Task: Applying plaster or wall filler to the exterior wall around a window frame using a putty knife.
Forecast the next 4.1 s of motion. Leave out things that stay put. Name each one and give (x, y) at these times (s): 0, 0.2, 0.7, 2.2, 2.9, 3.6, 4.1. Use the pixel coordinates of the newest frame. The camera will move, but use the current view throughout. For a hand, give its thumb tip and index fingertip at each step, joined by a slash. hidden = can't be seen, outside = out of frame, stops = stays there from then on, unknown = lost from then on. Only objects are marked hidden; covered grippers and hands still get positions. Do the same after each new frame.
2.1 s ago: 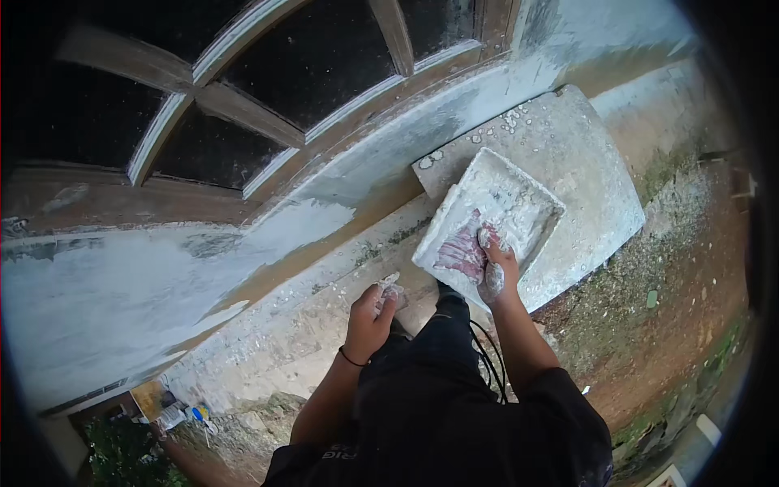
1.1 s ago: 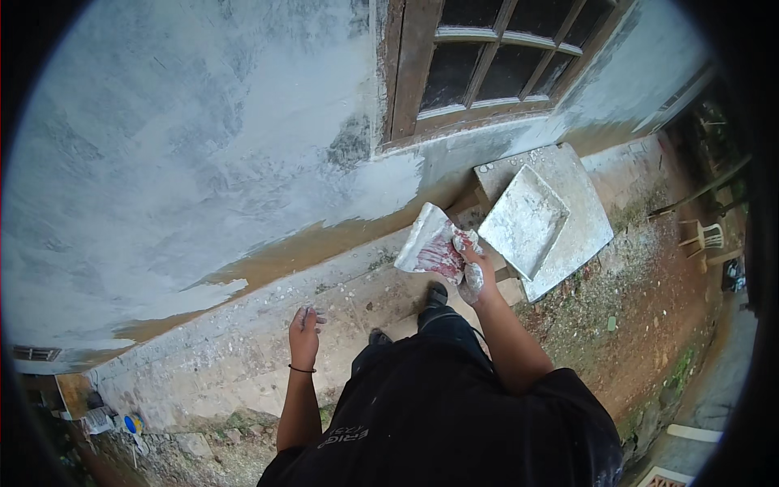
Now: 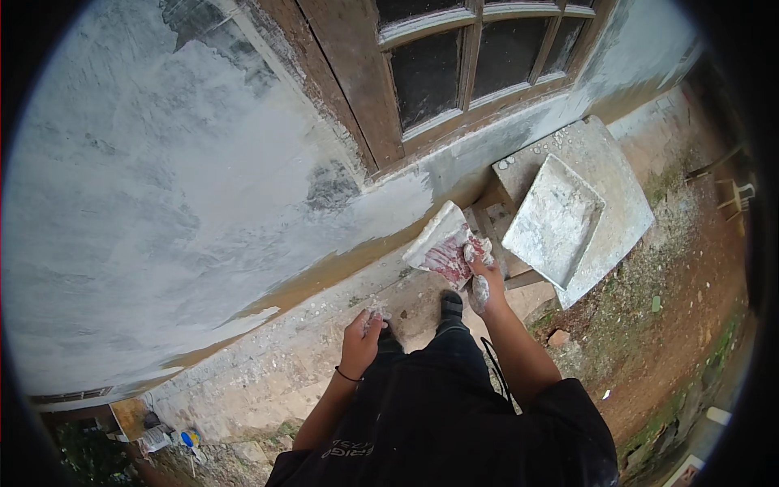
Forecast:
red plaster-covered putty knife: (447, 248) (421, 247) (390, 276) (405, 200) (327, 38) outside hidden
left hand: (381, 316)/(382, 316) (349, 306)/(354, 311) (306, 320)/(310, 322) (312, 302)/(316, 288) (161, 223)/(147, 161) (120, 192)/(107, 132) (88, 212)/(68, 162)
right hand: (470, 255)/(465, 245) (444, 255)/(441, 249) (406, 284)/(408, 274) (431, 202)/(426, 189) (397, 12)/outside outside unknown

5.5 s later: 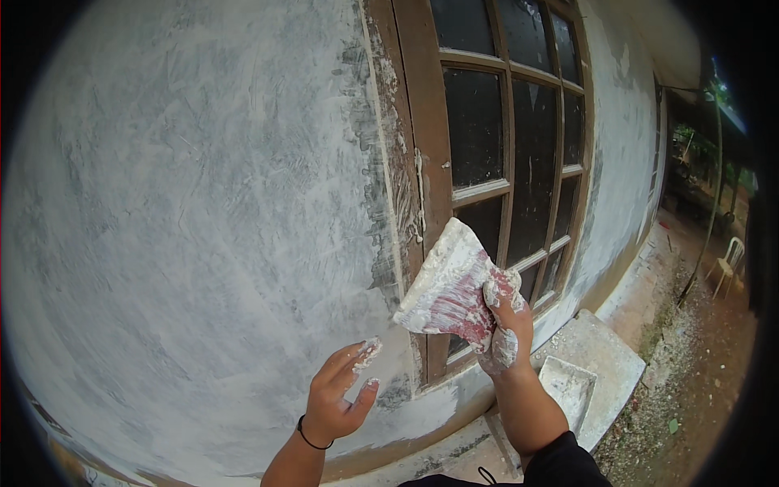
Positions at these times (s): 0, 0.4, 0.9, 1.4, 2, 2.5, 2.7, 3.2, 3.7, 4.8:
red plaster-covered putty knife: (458, 291) (457, 358) (448, 422) (467, 443) (459, 302) (424, 289) (420, 285) (409, 280) (411, 283) (430, 295)
left hand: (372, 382)/(371, 355) (343, 435)/(341, 421) (319, 471)/(320, 468) (342, 454)/(343, 449) (369, 451)/(368, 447) (377, 457)/(374, 452) (369, 453)/(365, 448) (362, 458)/(360, 454) (361, 461)/(358, 457) (379, 300)/(374, 289)
right hand: (494, 290)/(483, 275) (482, 359)/(478, 347) (467, 422)/(467, 415) (486, 446)/(488, 437) (487, 301)/(481, 292) (451, 288)/(447, 281) (448, 285)/(443, 277) (437, 279)/(434, 269) (437, 282)/(432, 274) (454, 293)/(448, 282)

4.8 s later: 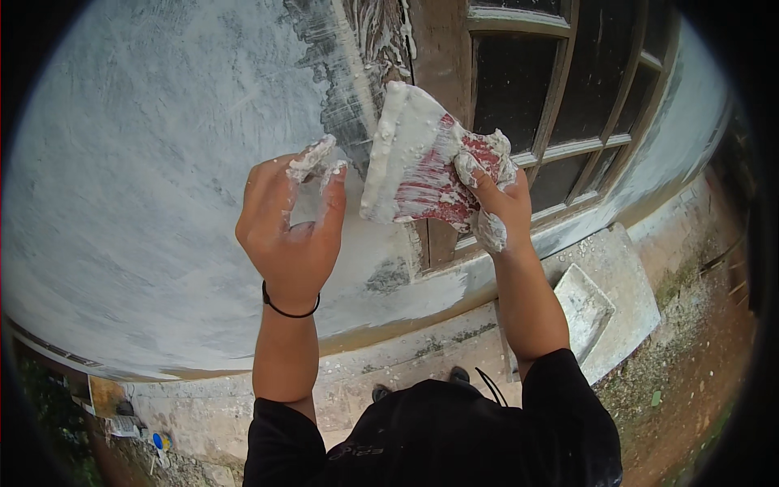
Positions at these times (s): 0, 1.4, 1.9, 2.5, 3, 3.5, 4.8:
red plaster-covered putty knife: (428, 164) (434, 165) (443, 170) (456, 190) (457, 221) (451, 269) (437, 337)
left hand: (332, 170)/(319, 154) (351, 103)/(340, 87) (349, 107)/(334, 98) (374, 169)/(360, 143) (364, 234)/(339, 216) (334, 308)/(327, 303) (366, 338)/(365, 336)
right hand: (468, 168)/(461, 148) (470, 168)/(473, 146) (475, 176)/(475, 152) (496, 190)/(497, 171) (495, 221)/(496, 199) (482, 268)/(480, 253) (454, 345)/(456, 339)

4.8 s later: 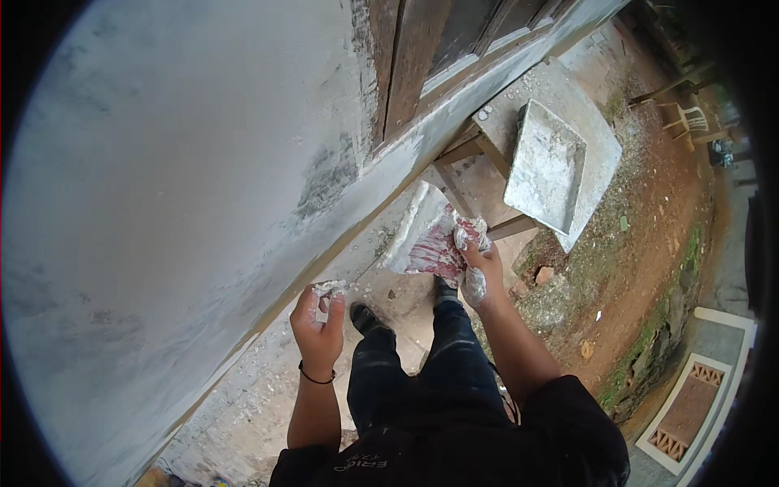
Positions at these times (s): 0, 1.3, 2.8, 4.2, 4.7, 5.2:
red plaster-covered putty knife: (430, 239) (419, 225) (417, 222) (384, 174) (393, 175) (394, 177)
left hand: (337, 295)/(334, 292) (415, 245)/(411, 240) (412, 233)/(415, 237) (369, 300)/(382, 304) stops
right hand: (460, 240)/(456, 231) (443, 234)/(433, 226) (432, 250)/(427, 235) (400, 178)/(396, 168) (410, 179)/(410, 174) (414, 184)/(413, 175)

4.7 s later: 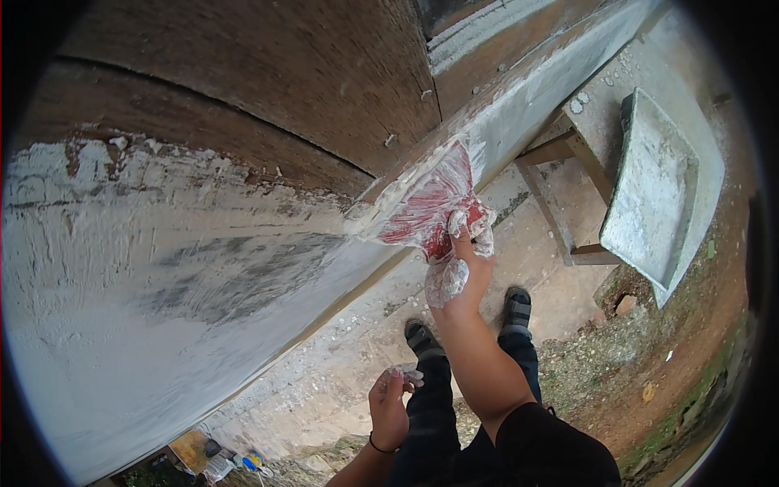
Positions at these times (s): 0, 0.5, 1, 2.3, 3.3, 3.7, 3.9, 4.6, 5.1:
red plaster-covered putty knife: (433, 208) (432, 214) (431, 211) (425, 218) (459, 224) (412, 256) (399, 267) (434, 231) (493, 202)
left hand: (394, 371)/(412, 371) (394, 372)/(412, 373) (380, 358)/(397, 358) (380, 342)/(395, 341) (365, 359)/(381, 361) (350, 369)/(363, 369) (354, 369)/(368, 369) (387, 357)/(401, 362) (403, 352)/(419, 348)
right hand: (459, 218)/(461, 206) (462, 229)/(465, 211) (464, 231)/(463, 213) (463, 237)/(463, 221) (454, 254)/(465, 240) (405, 288)/(414, 279) (398, 306)/(406, 299) (462, 250)/(461, 231) (504, 237)/(513, 222)

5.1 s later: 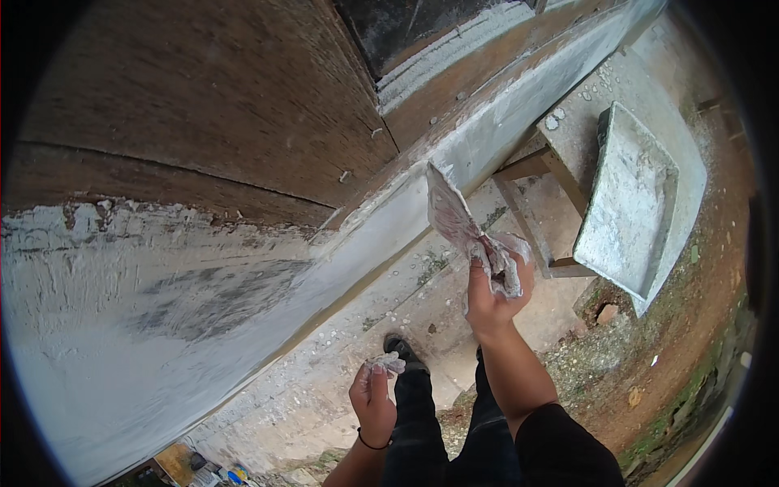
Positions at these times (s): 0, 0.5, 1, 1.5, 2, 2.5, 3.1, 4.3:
red plaster-covered putty knife: (460, 224) (375, 260) (391, 295) (429, 221) (474, 217) (363, 267) (384, 280) (354, 265)
left hand: (377, 367)/(393, 363) (335, 383)/(349, 383) (337, 383)/(350, 384) (368, 374)/(384, 378) (381, 358)/(397, 360) (323, 382)/(337, 378) (339, 378)/(355, 376) (311, 392)/(325, 395)
right hand: (470, 258)/(479, 243) (355, 306)/(365, 298) (404, 331)/(408, 318) (453, 228)/(453, 210) (496, 240)/(499, 223) (356, 315)/(361, 306) (410, 301)/(407, 281) (346, 297)/(347, 290)

